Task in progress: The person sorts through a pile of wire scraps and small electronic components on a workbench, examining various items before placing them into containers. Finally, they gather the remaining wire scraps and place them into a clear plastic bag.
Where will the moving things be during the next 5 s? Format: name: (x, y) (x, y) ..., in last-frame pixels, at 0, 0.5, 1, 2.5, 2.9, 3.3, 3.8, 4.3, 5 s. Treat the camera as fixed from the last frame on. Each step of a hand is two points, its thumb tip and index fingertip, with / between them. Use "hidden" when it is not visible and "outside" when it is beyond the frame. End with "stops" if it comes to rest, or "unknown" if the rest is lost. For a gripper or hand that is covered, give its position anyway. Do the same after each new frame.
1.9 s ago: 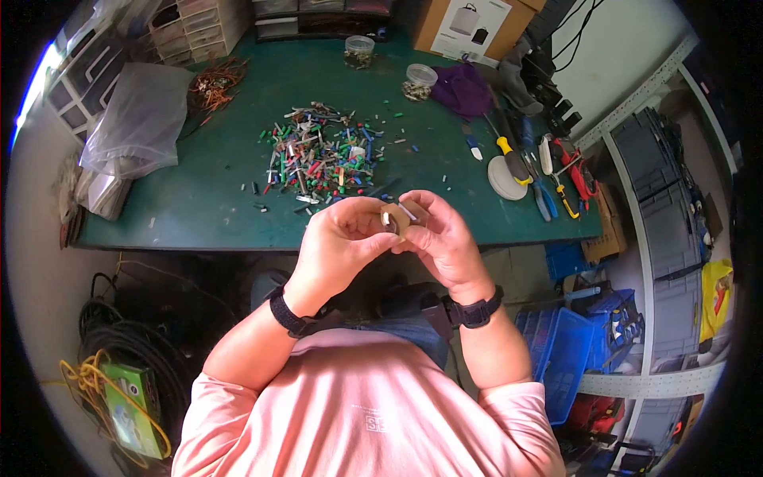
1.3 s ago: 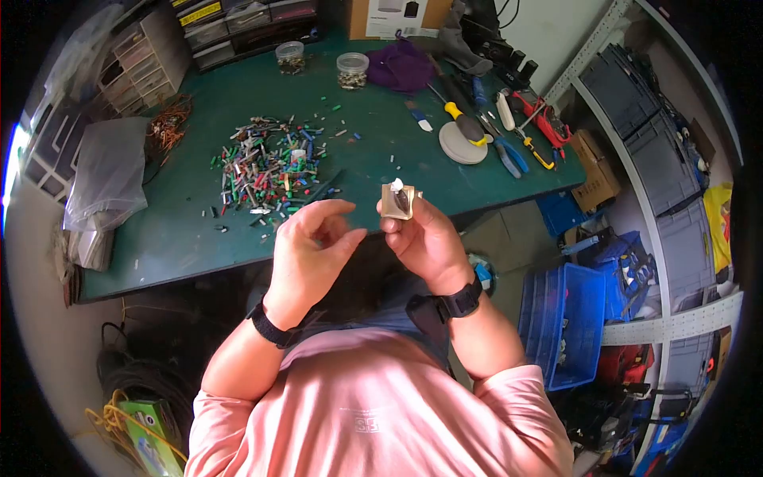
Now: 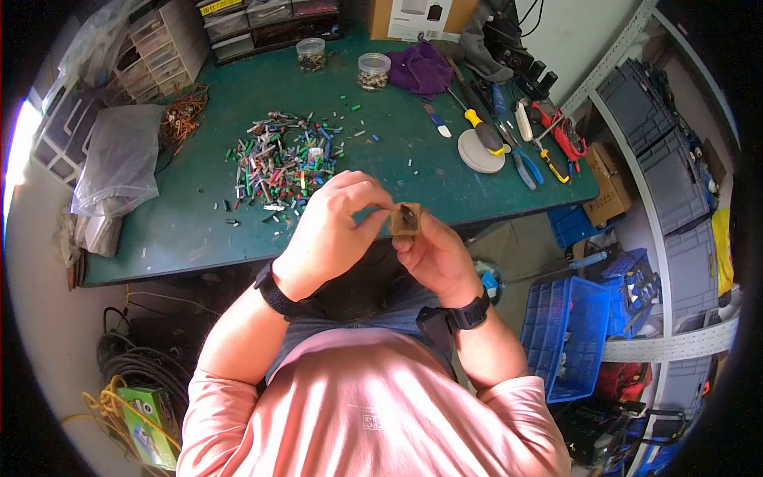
square brass-colored component: (405, 219) (408, 210) (413, 199) (295, 226) (216, 226) (169, 226) (189, 223) (188, 216) (192, 221)
brass-colored component with round top: hidden hidden (431, 195) (275, 232) (202, 230) (159, 228) (179, 224) (179, 217) hidden
clear plastic cup of light metal parts: (373, 72) (373, 72) (373, 72) (373, 72) (373, 72) (366, 69) (360, 56) (353, 38) (345, 36)
clear plastic cup of dark metal parts: (311, 55) (311, 55) (311, 55) (311, 55) (311, 55) (311, 55) (311, 55) (311, 55) (313, 39)
left hand: (378, 212)/(383, 202) (276, 170)/(276, 154) (234, 205)/(233, 193) (266, 229)/(286, 207) (237, 243)/(243, 216) (183, 225)/(154, 214) (197, 229)/(165, 212) (198, 217)/(172, 205) (201, 231)/(171, 208)
right hand: (429, 213)/(402, 209) (434, 208)/(406, 199) (432, 198)/(421, 180) (293, 246)/(283, 204) (255, 258)/(229, 216) (359, 79)/(364, 54) (354, 60)/(356, 39) (350, 39)/(355, 20) (308, 45)/(309, 23)

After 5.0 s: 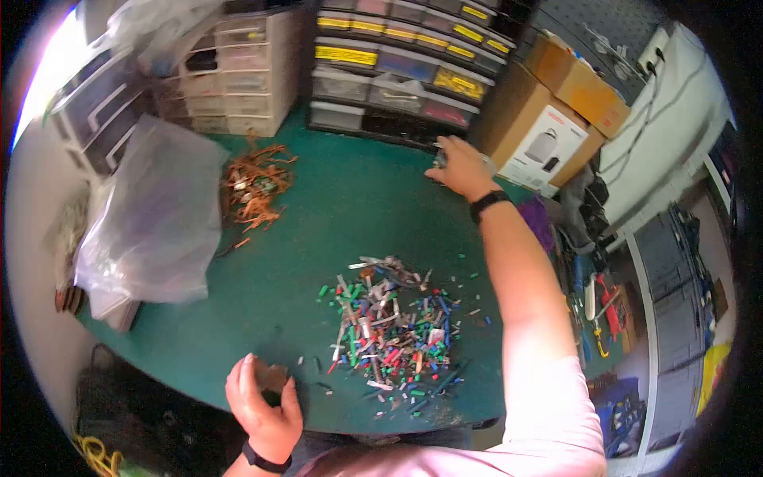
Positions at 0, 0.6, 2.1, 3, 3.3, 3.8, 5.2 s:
square brass-colored component: (274, 378) hidden hidden hidden hidden (453, 156) (454, 156)
left hand: (281, 386)/(246, 358) (287, 400)/(243, 361) (284, 384)/(271, 367) stops
right hand: (434, 166)/(443, 138) (297, 424)/(242, 402) (453, 157)/(458, 144) (457, 147)/(453, 140) (455, 149)/(457, 140) (461, 146)/(462, 153) (497, 142)/(509, 141)

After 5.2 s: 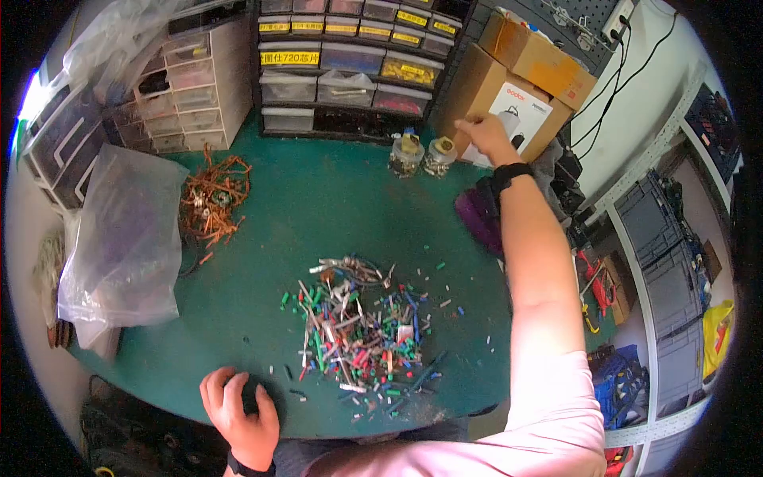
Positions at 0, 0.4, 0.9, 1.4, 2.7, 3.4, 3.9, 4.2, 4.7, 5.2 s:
short cable with metal connectors: (379, 270) (379, 270) (366, 269) (354, 269) (390, 275) (442, 209) (447, 229) stops
right hand: (453, 126)/(468, 124) (430, 234)/(428, 213) (372, 251)/(373, 248) (353, 272)/(366, 263) (393, 252)/(382, 242) (439, 194)/(438, 198) (425, 250)/(424, 244) (418, 279)/(417, 276) (355, 346)/(371, 336) (343, 379)/(359, 363)

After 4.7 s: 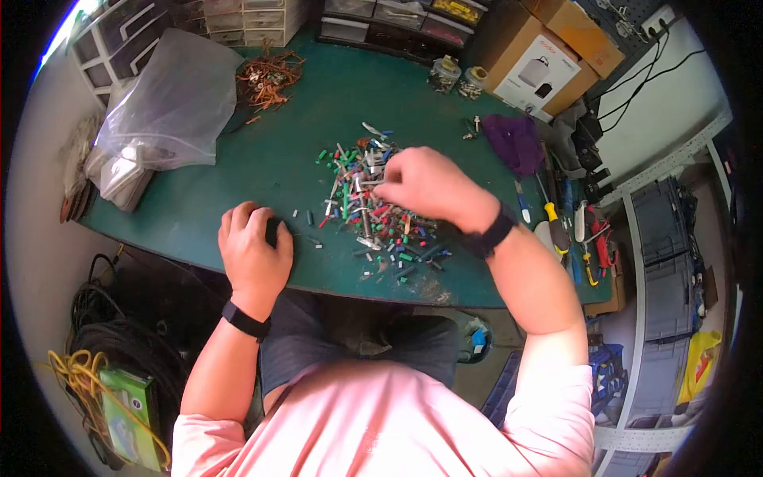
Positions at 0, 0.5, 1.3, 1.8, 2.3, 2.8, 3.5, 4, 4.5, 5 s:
cylindrical metal probe: hidden hidden (357, 190) (362, 189) (375, 189) (406, 164) (492, 110) (464, 89) (461, 94) (457, 100)
right hand: (383, 191)/(397, 188) (362, 229)/(381, 216) (383, 211)/(391, 206) (387, 203)/(391, 199) (406, 182)/(401, 194) (454, 159)/(440, 157) (497, 112)/(492, 113) (472, 93)/(466, 91) (455, 96)/(453, 100) (501, 96)/(498, 92)

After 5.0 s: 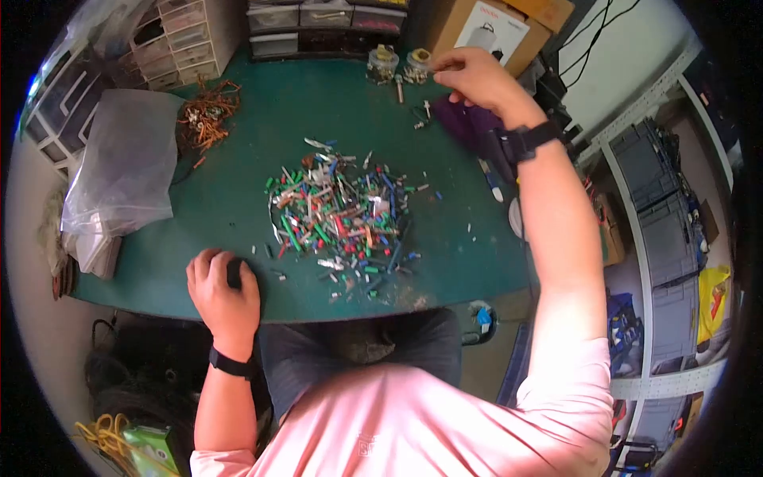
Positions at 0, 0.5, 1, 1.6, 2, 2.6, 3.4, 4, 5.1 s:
small metal switch with white label: (381, 207) (381, 207) (377, 212) (378, 208) (378, 204) (378, 207) (403, 197) (418, 187) (572, 265)
right hand: (439, 78)/(436, 73) (417, 217)/(405, 202) (381, 223)/(381, 205) (375, 227)/(374, 215) (377, 213)/(377, 205) (378, 222)/(384, 207) (403, 187)/(393, 185) (421, 194)/(411, 184) (572, 266)/(562, 259)

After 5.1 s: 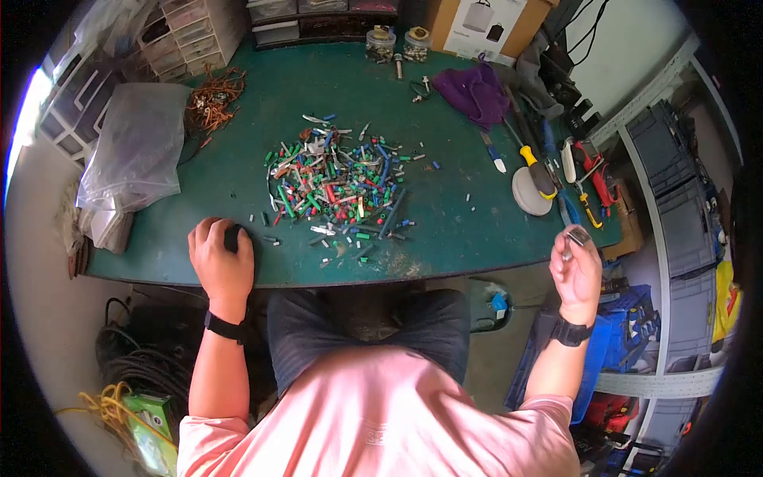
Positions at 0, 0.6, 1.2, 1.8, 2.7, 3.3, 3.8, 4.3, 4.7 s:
small metal switch with white label: (577, 236) (549, 251) (342, 114) (344, 133) (394, 126) (601, 256) hidden hidden hidden
metal component with white cap: (315, 147) (315, 147) (319, 145) (323, 143) (352, 130) (620, 234) (572, 314) (421, 181) (325, 149)
left hand: (236, 232)/(229, 224) (239, 233)/(230, 227) (235, 235)/(226, 227) (235, 235)/(225, 227) (236, 235)/(227, 227) (238, 234)/(229, 226) (238, 232)/(230, 227) (251, 226)/(238, 200) (316, 183)/(320, 149)
right hand: (575, 236)/(566, 229) (545, 252)/(540, 242) (335, 133)/(346, 122) (340, 137)/(345, 127) (373, 131)/(376, 130) (605, 233)/(598, 232) (569, 316)/(566, 318) (430, 189)/(436, 203) (326, 161)/(320, 169)

